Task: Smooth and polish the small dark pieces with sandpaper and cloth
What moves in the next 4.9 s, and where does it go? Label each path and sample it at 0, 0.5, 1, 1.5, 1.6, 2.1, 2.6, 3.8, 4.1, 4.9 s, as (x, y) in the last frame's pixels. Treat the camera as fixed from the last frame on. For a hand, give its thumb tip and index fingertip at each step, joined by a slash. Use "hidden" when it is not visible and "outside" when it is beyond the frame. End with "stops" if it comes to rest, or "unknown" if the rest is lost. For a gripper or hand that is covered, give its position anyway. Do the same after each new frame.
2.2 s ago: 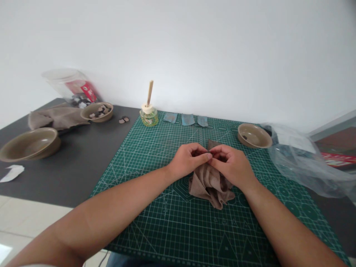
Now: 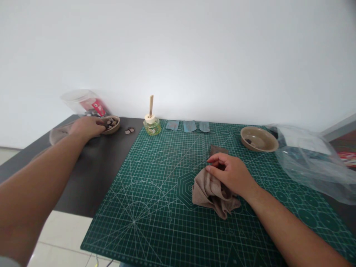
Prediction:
brown polishing cloth: (214, 193) (213, 193) (216, 195) (221, 192) (220, 191) (216, 190) stops
small dark piece: (127, 132) (127, 131) (144, 138) (209, 159) (209, 160) (207, 161) (207, 163) (206, 164) (206, 163) (200, 161)
left hand: (106, 128)/(105, 124) (130, 130)/(128, 128) (146, 142)/(145, 140) (211, 163)/(210, 158) (209, 165)/(208, 160) (206, 166)/(208, 161) (204, 166)/(211, 162) (206, 168)/(208, 162) (206, 163)/(206, 160) (201, 158)/(201, 156)
right hand: (208, 166)/(207, 164) (208, 166)/(207, 164) (208, 168)/(206, 164) (214, 165)/(211, 158) (213, 164)/(210, 158) (208, 165)/(207, 160) (207, 165)/(207, 163) (212, 168)/(205, 162) (209, 168)/(204, 163) (215, 161)/(216, 144)

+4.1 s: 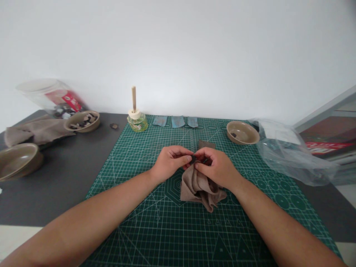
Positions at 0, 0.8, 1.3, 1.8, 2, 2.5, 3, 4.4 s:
brown polishing cloth: (201, 188) (201, 187) (206, 181) (190, 155) (192, 153) (207, 140) stops
dark brown sandpaper sheet: (206, 145) (207, 149) (209, 149) (197, 164) (201, 162) (220, 138) (199, 167) (200, 174)
left hand: (194, 159)/(194, 156) (188, 154)/(188, 152) (205, 209)/(216, 214) (197, 181)/(201, 184) (198, 182)/(203, 183) (192, 160)/(191, 154) (189, 162)/(193, 155) (193, 170)/(199, 163)
right hand: (197, 164)/(192, 159) (202, 156)/(204, 139) (208, 154)/(205, 138) (201, 172)/(193, 145) (204, 169)/(196, 146) (219, 142)/(248, 115) (198, 161)/(196, 158) (196, 166)/(201, 168)

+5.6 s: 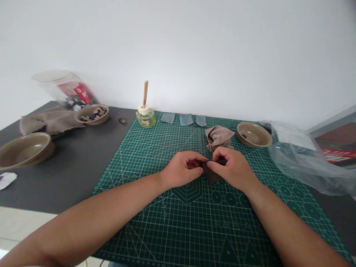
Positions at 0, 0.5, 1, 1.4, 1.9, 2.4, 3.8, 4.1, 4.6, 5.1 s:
right hand: (208, 162)/(215, 165) (209, 162)/(216, 165) (207, 165)/(213, 167) (205, 166)/(210, 168) stops

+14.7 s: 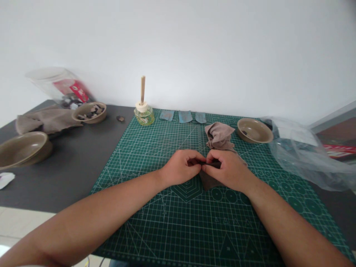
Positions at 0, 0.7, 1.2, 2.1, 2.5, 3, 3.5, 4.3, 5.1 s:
dark brown sandpaper sheet: (209, 179) (209, 179) (209, 179) (209, 178) (209, 179) (209, 177) (211, 179) (211, 176) (213, 173)
left hand: (199, 167)/(208, 164) (199, 167)/(208, 164) (199, 167)/(208, 164) (199, 167)/(208, 164) (199, 167)/(207, 164) (201, 166)/(208, 162) (201, 166)/(208, 162) (201, 167)/(208, 162) (198, 163)/(204, 156)
right hand: (204, 165)/(208, 168) (205, 165)/(208, 168) (205, 165)/(208, 168) (204, 165)/(208, 168) (204, 165)/(208, 168) (205, 164)/(209, 167) (207, 165)/(211, 169) (206, 163)/(210, 167) (211, 161)/(215, 165)

